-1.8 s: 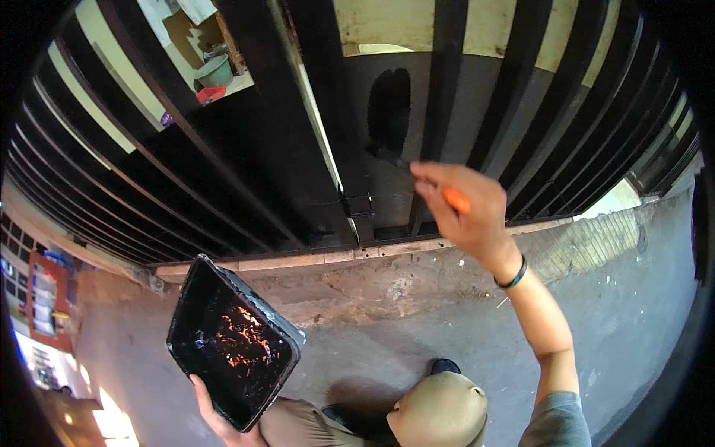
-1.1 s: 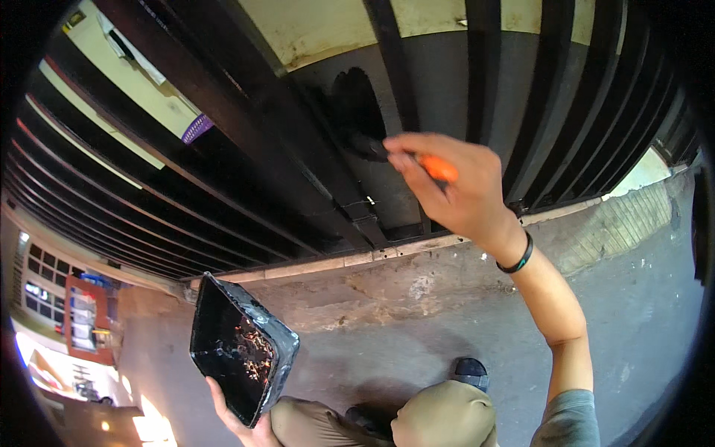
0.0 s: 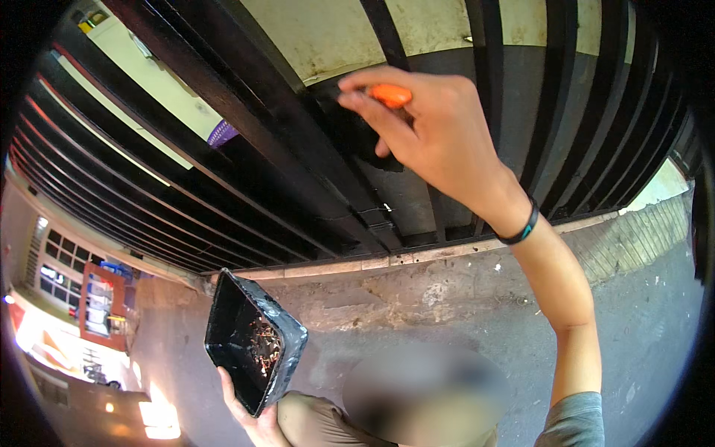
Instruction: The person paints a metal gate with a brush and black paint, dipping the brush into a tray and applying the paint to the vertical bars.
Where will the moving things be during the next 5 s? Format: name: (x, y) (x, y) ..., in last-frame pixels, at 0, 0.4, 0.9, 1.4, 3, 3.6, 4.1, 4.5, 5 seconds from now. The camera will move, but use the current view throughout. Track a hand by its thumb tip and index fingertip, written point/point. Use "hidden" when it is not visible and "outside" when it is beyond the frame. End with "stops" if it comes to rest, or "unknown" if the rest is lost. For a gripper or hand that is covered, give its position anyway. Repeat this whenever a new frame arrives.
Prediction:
paintbrush with orange and black handle: (366, 95) (430, 130) (386, 100) (388, 139) (407, 122) (418, 137) (417, 139) (405, 190) (391, 151)
left hand: (230, 374)/(230, 354) (217, 369)/(234, 347) (219, 367)/(237, 345) (221, 368)/(236, 346) (223, 365)/(238, 344) (217, 368)/(234, 349) stops
right hand: (352, 111)/(355, 94) (421, 146)/(421, 118) (381, 120)/(370, 93) (392, 155)/(378, 129) (422, 149)/(403, 126) (418, 162)/(406, 144) (415, 159)/(407, 141) (405, 190)/(399, 174) (398, 157)/(389, 144)

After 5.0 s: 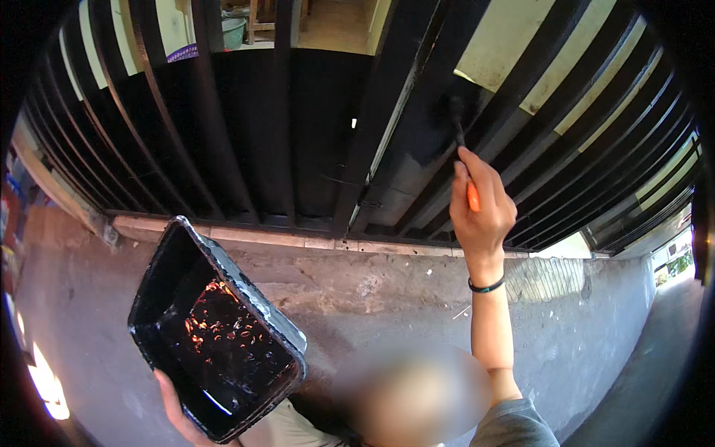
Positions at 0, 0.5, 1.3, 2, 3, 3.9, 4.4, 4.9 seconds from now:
paintbrush with orange and black handle: (465, 155) (491, 154) (489, 137) (445, 174) (532, 229) (423, 332) (445, 330) (448, 291)
black plastic paint tray: (217, 329) (220, 329) (220, 331) (217, 332) (294, 298) (316, 299) (320, 292) (322, 293)
left hand: (154, 372)/(176, 340) (156, 372)/(175, 341) (156, 373)/(175, 342) (157, 372)/(174, 339) (229, 337)/(251, 312) (285, 331)/(270, 302) (277, 322)/(278, 295) (275, 321)/(277, 297)
right hand: (466, 162)/(471, 150) (479, 160)/(483, 149) (478, 145)/(484, 133) (438, 180)/(443, 171) (563, 234)/(538, 219) (407, 319)/(408, 319) (449, 326)/(443, 320) (469, 281)/(450, 283)

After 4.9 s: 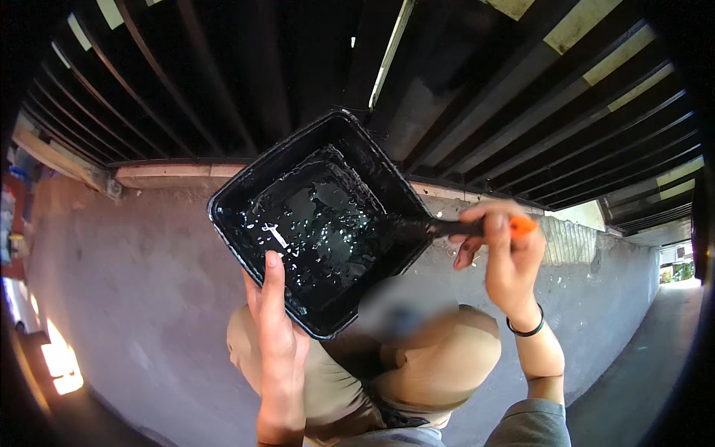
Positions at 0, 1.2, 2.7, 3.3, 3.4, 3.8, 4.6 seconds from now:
paintbrush with orange and black handle: (463, 228) (419, 172) (454, 136) (448, 143) (464, 135) (461, 133) (512, 59)
black plastic paint tray: (321, 222) (163, 290) (179, 288) (178, 289) (181, 291) (181, 286) (175, 285)
left hand: (265, 252)/(272, 226) (182, 372)/(112, 348) (202, 359)/(130, 328) (203, 361)/(128, 330) (209, 373)/(134, 334) (143, 354)/(141, 309) (197, 352)/(135, 323)
right hand: (487, 219)/(465, 219) (418, 190)/(419, 173) (451, 138)/(451, 123) (445, 149)/(450, 134) (458, 139)/(466, 124) (456, 148)/(468, 128) (497, 72)/(512, 54)

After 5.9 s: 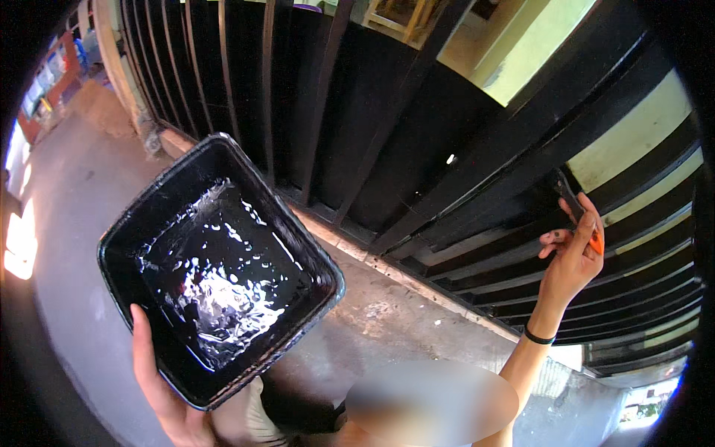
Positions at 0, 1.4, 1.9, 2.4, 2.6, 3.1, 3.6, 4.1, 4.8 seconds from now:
paintbrush with orange and black handle: (577, 209) (550, 218) (562, 207) (587, 203) (566, 215) (562, 223) (503, 263) (504, 270) (457, 270)
black plastic paint tray: (219, 270) (232, 273) (235, 274) (236, 275) (233, 274) (238, 273) (219, 267) (220, 268) (214, 268)
left hand: (133, 310)/(159, 279) (148, 298)/(182, 270) (148, 298)/(182, 271) (150, 299)/(182, 271) (149, 299)/(181, 271) (152, 298)/(183, 270) (146, 297)/(170, 266) (152, 297)/(173, 266) (156, 311)/(158, 271)
right hand: (591, 215)/(580, 196) (560, 211)/(546, 201) (573, 205)/(558, 189) (600, 203)/(585, 184) (579, 218)/(566, 198) (575, 224)/(562, 206) (501, 274)/(509, 257) (491, 283)/(504, 267) (447, 287)/(461, 273)

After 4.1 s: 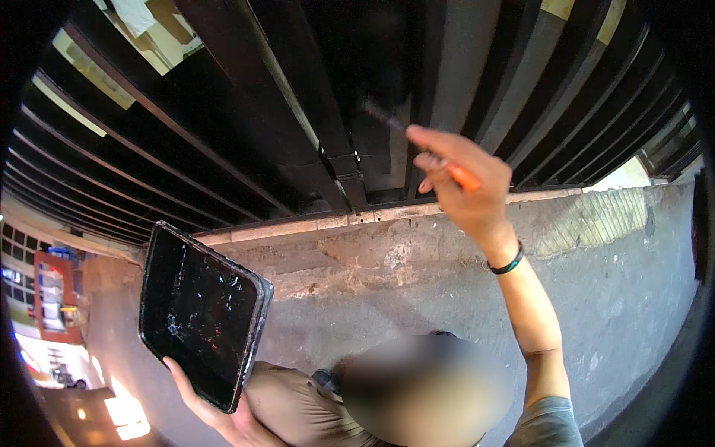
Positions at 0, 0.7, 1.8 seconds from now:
paintbrush with orange and black handle: (421, 143) (403, 176) (423, 171)
left hand: (166, 361)/(177, 334) (169, 367)/(170, 343) (163, 369)/(166, 345)
right hand: (421, 167)/(413, 140) (408, 199)/(406, 176) (420, 194)/(422, 172)

